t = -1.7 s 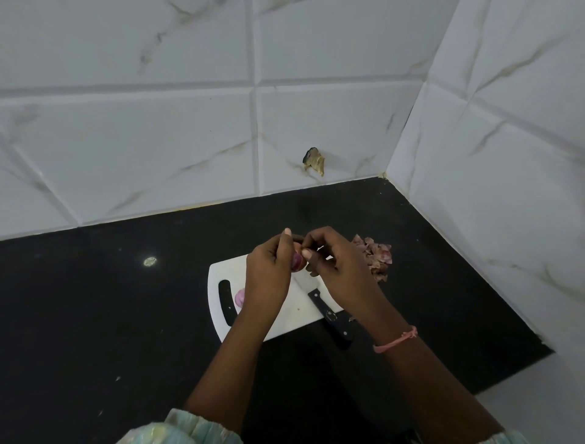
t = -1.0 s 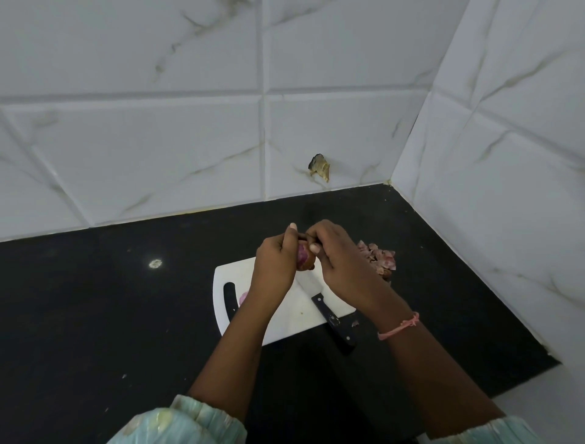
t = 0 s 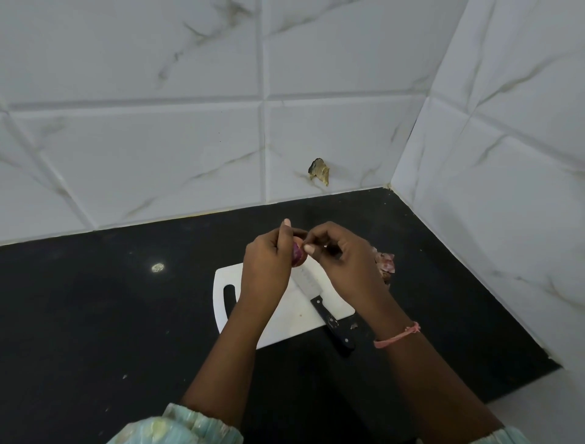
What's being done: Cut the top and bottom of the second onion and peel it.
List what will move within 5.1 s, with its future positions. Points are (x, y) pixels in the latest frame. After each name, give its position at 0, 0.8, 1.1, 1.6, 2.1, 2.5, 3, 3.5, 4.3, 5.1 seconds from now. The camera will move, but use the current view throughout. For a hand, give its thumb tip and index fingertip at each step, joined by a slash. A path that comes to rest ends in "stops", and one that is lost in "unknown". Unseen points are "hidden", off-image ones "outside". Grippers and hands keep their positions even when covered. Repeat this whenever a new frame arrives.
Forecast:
small red onion: (296, 252) (296, 248) (302, 251) (299, 247) (305, 237) (300, 239) (299, 239) (300, 235) (300, 230) (299, 230)
left hand: (282, 220)/(303, 232) (283, 215)/(299, 242) (289, 227)/(305, 247) (284, 219)/(308, 230) (299, 226)/(309, 221) (308, 233)/(303, 216) (286, 234)/(306, 223) (297, 232)/(303, 220) (306, 233)/(304, 210) (308, 237)/(302, 211)
right hand: (306, 246)/(304, 242) (310, 253)/(300, 235) (316, 248)/(310, 234) (306, 246)/(305, 230) (320, 231)/(320, 228) (315, 232)/(317, 228) (323, 225)/(321, 224) (350, 243)/(346, 235) (314, 229)/(315, 223) (314, 231)/(315, 226)

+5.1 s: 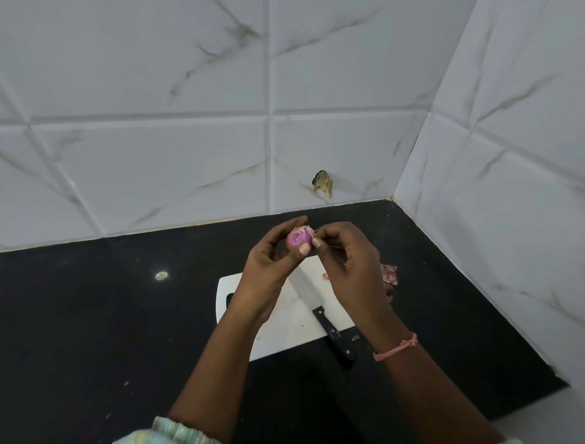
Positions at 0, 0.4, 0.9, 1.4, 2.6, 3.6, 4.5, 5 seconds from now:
left hand: (310, 247)/(305, 222) (310, 242)/(304, 224) (313, 256)/(300, 229) (317, 258)/(300, 228) (312, 256)/(298, 227) (293, 240)/(300, 233) (304, 243)/(303, 230) (293, 244)/(307, 232)
right hand: (316, 241)/(317, 236) (325, 232)/(324, 232) (314, 246)/(314, 235) (315, 244)/(313, 240) (312, 243)/(312, 240) (318, 243)/(320, 234) (319, 236)/(318, 234) (310, 246)/(312, 235)

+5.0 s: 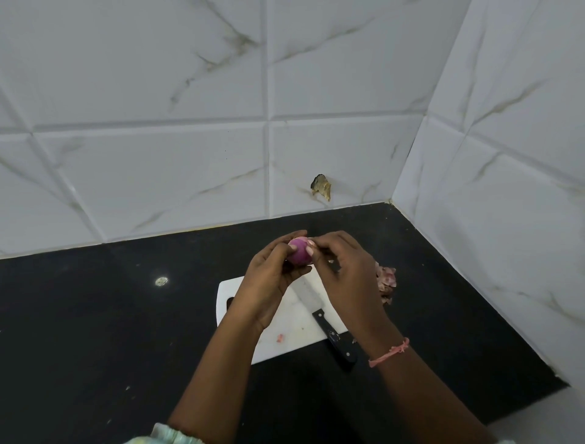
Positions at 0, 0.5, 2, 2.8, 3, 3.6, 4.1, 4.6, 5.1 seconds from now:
left hand: (292, 247)/(306, 235) (293, 241)/(303, 235) (307, 245)/(310, 230) (301, 242)/(306, 226) (302, 243)/(305, 226) (303, 243)/(303, 223) (300, 240)/(302, 221) stops
right hand: (309, 249)/(310, 238) (319, 237)/(318, 238) (316, 255)/(318, 246) (320, 247)/(318, 245) (320, 245)/(319, 242) (317, 244)/(319, 237) (314, 241)/(316, 236) (322, 239)/(319, 236) (317, 241)/(316, 232)

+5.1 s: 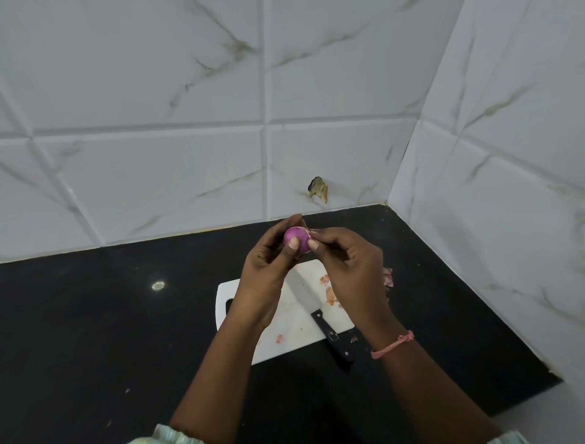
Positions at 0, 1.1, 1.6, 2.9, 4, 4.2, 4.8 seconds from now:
small red onion: (297, 241) (300, 253) (302, 255) (301, 244) (295, 246) stops
left hand: (296, 239)/(297, 221) (291, 250)/(303, 236) (286, 238)/(309, 251) (291, 239)/(302, 230) (297, 242)/(299, 227) (298, 243)/(299, 227) (291, 240)/(298, 232)
right hand: (315, 241)/(314, 232) (321, 233)/(319, 236) (346, 238)/(350, 234) (317, 243)/(316, 235) (309, 243)/(310, 237) (313, 243)/(313, 239) (307, 246)/(308, 238)

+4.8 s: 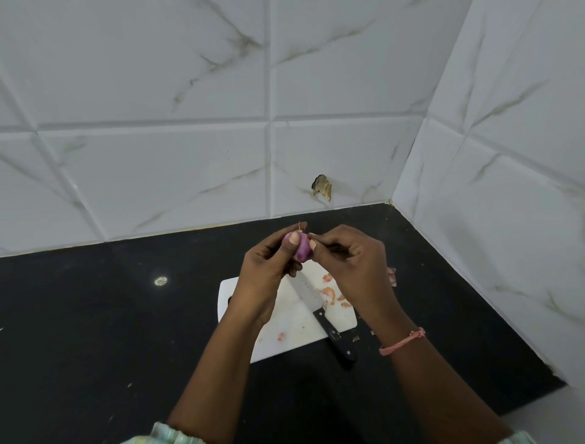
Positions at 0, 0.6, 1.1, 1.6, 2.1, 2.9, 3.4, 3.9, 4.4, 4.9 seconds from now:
small red onion: (298, 245) (298, 243) (302, 244) (302, 246) (301, 246) (302, 260) (295, 258) (292, 256) stops
left hand: (295, 238)/(302, 230) (297, 236)/(299, 222) (301, 238)/(304, 225) (298, 240)/(296, 241) (295, 238)/(301, 238) (304, 248)/(312, 252) (284, 236)/(313, 253) (289, 244)/(311, 252) (285, 246)/(310, 251) (286, 247)/(309, 248)
right hand: (311, 244)/(312, 236) (315, 237)/(312, 232) (312, 247)/(314, 242) (316, 250)/(318, 236) (316, 245)/(315, 242) (316, 236)/(312, 241) (311, 245)/(303, 234) (301, 256)/(304, 248) (306, 252)/(309, 251) (303, 252)/(306, 244)

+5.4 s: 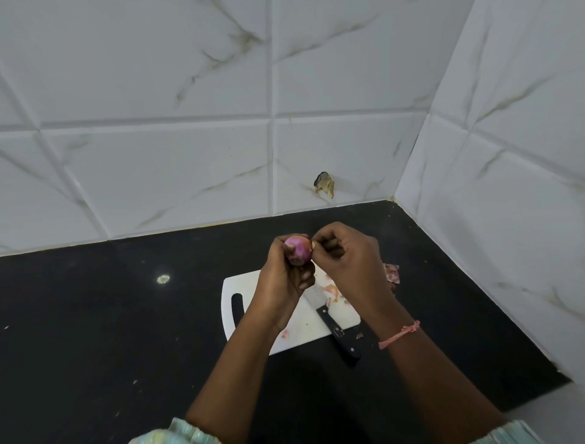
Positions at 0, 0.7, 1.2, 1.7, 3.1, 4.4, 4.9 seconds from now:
left hand: (289, 245)/(311, 243) (286, 226)/(313, 246) (297, 229)/(310, 235) (294, 229)/(308, 233) (284, 233)/(310, 256) (293, 246)/(311, 242) (298, 239)/(306, 231)
right hand: (314, 243)/(312, 241) (313, 243)/(312, 230) (308, 251)/(307, 230) (306, 248)/(305, 231) (319, 254)/(316, 254) (325, 241)/(327, 224) (311, 246)/(311, 237)

